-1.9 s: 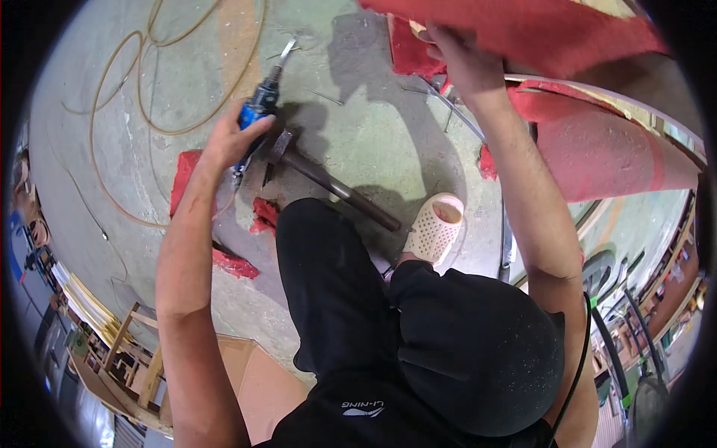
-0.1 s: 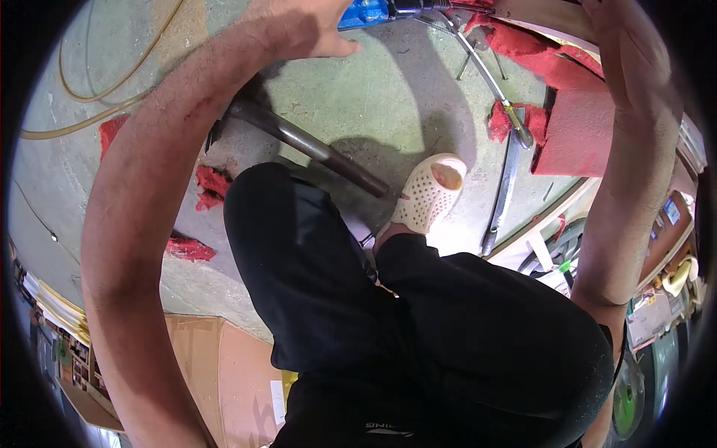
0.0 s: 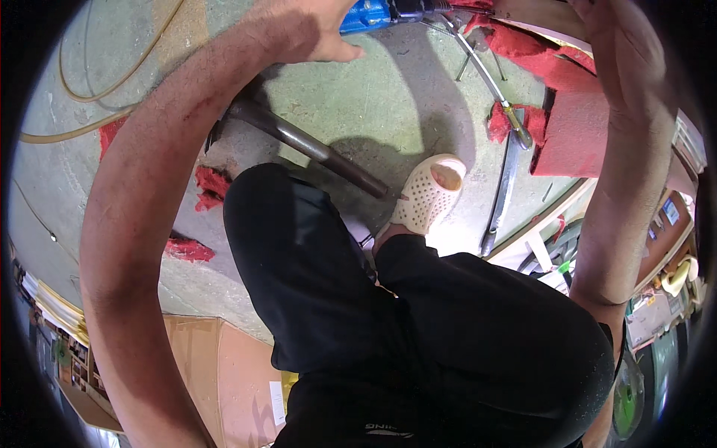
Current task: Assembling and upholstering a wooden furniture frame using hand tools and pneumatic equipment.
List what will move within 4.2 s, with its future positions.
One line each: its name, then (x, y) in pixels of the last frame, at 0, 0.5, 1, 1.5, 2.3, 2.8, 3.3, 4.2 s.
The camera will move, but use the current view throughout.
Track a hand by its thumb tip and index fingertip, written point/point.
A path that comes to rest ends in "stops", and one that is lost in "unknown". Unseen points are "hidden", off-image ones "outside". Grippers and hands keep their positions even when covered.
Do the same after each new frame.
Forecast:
blue pneumatic chisel: (369, 15) (368, 10) (368, 22) (367, 9) (369, 38) (381, 132) (363, 67) (355, 10)
left hand: (348, 51)/outside (344, 37)/outside (339, 67)/(333, 18) (350, 35)/(331, 17) (374, 68)/(364, 25) (406, 164)/(390, 127) (369, 116)/(333, 62) (349, 40)/(324, 10)

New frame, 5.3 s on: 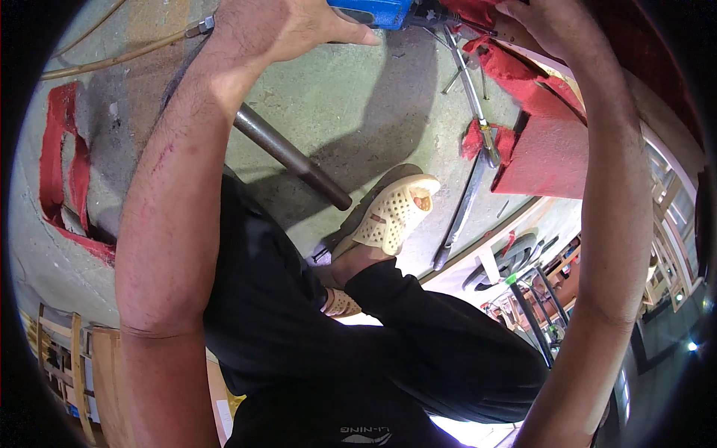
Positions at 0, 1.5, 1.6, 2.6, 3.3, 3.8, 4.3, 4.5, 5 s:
blue pneumatic chisel: (379, 12) outside outside outside outside outside outside outside outside
left hand: (372, 38)/(340, 2) (310, 19)/outside (311, 13)/outside (318, 24)/outside (310, 20)/outside (294, 4)/outside (305, 4)/outside (311, 9)/(276, 2) (323, 15)/(263, 6)
right hand: (505, 7)/outside outside/(353, 5) outside/(350, 6) outside/(374, 7) outside outside outside/(368, 1) outside/(379, 1) (473, 98)/(484, 96)

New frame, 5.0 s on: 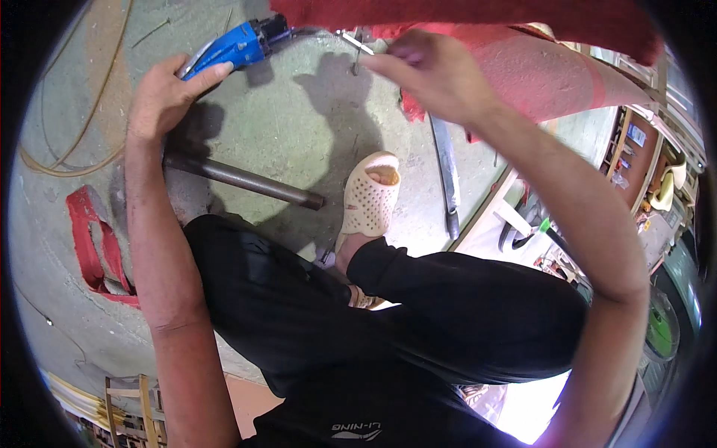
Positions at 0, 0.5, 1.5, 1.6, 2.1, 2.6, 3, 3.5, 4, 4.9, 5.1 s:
blue pneumatic chisel: (233, 48) (233, 53) (114, 134) (114, 134) (114, 134) (114, 134) (114, 134) (150, 140) (224, 63) (211, 34) (219, 36)
claw hammer with metal handle: (230, 176) (230, 176) (236, 183) (232, 181) (196, 123) (282, 35) (327, 34) (327, 34) (327, 34) (297, 49) (311, 63)
wooden furniture frame with red fabric: (538, 28) (538, 6) outside outside outside outside outside (569, 24) (550, 12) (528, 47) (528, 47)
left hand: (227, 72)/(191, 83) (232, 75)/(199, 79) (198, 145)/(150, 135) (191, 141)/(147, 137) (143, 151)/(142, 175) (223, 71)/(216, 85) (176, 94)/(149, 82) (162, 155)/(150, 145) (233, 88)/(221, 49) (224, 60)/(209, 23) (235, 62)/(217, 25)
right hand: (365, 68)/(391, 60) outside outside outside outside outside outside unknown

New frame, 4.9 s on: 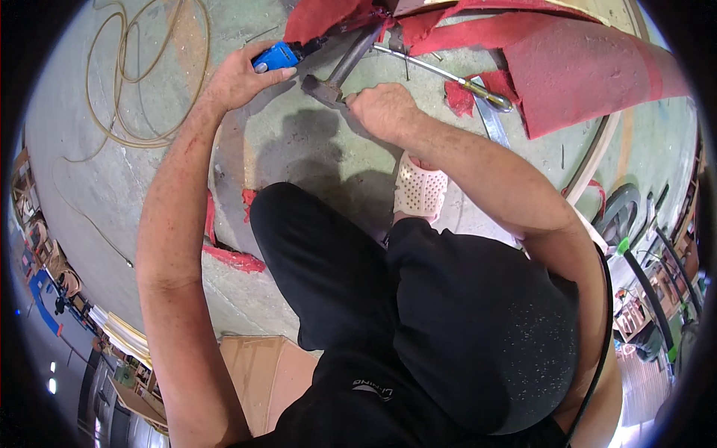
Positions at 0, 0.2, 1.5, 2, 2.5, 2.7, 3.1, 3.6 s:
blue pneumatic chisel: (276, 57) (283, 58) (291, 63) (294, 69) (291, 70) (288, 71) (285, 72) (268, 77)
claw hammer with metal handle: (348, 62) (360, 71) (335, 92) stops
left hand: (290, 75)/(277, 47) (299, 75)/(284, 48) (306, 82)/(293, 54) (306, 90)/(299, 59) (293, 87)/(291, 66) (291, 87)/(290, 66) (287, 87)/(285, 66) (273, 87)/(271, 69)
right hand: (369, 114)/(367, 110) (387, 117)/(388, 109) (342, 59)/(354, 76) (315, 52)/(316, 55) (312, 49)/(320, 44) (304, 52)/(314, 51) (296, 50)/(302, 55) (278, 48)/(285, 58)

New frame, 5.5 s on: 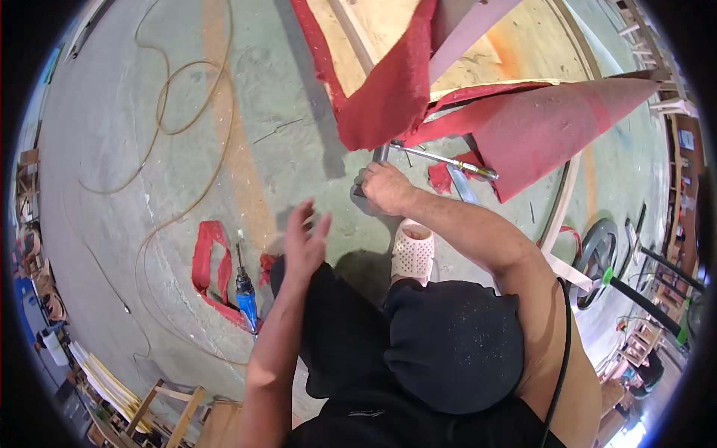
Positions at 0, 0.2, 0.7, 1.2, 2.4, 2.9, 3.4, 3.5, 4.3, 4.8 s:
claw hammer with metal handle: (378, 162) (381, 170) (359, 212) (394, 216) (616, 165) (641, 98) hidden hidden (674, 149) hidden
left hand: (312, 223)/(297, 209) (385, 187)/(369, 167) (355, 270)/(352, 263) (393, 78)/(350, 69) outside (151, 62)/(158, 52) (120, 233)/(129, 221) (123, 226)/(131, 217) (132, 218)/(139, 218) (131, 219)/(136, 221)
right hand: (373, 200)/(372, 190) (383, 205)/(389, 189) (347, 301)/(350, 281) (445, 197)/(452, 187) (606, 219)/(596, 229) unknown

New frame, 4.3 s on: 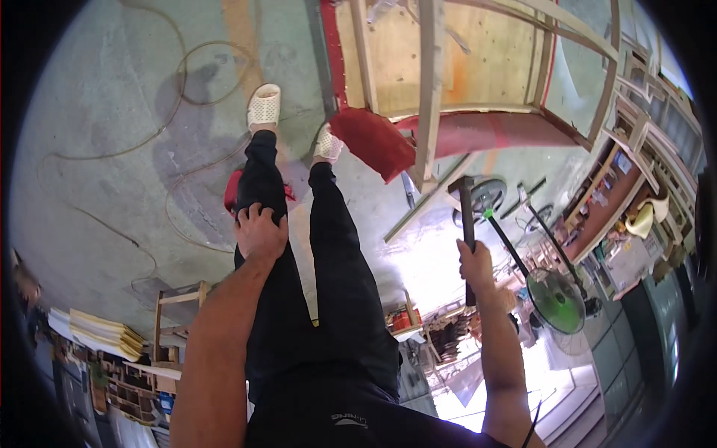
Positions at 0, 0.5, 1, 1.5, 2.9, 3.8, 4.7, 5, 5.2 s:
claw hammer with metal handle: (467, 224) (458, 221) (601, 197) (458, 215) (324, 273) (381, 249) (416, 182) (378, 185) (378, 185)
left hand: (282, 218)/(268, 211) (277, 217)/(263, 211) (272, 218)/(258, 211) (265, 211)/(251, 203) (260, 221)/(245, 213) (255, 219)/(240, 213) (254, 223)/(238, 215) (245, 227)/(232, 221) (278, 209)/(264, 204)
right hand: (460, 238)/(466, 250) (455, 224)/(463, 227) (543, 204)/(544, 198) (447, 228)/(443, 241) (323, 276)/(325, 279) (375, 259)/(374, 270) (393, 183)/(393, 182) (360, 193)/(368, 193) (357, 193)/(367, 194)

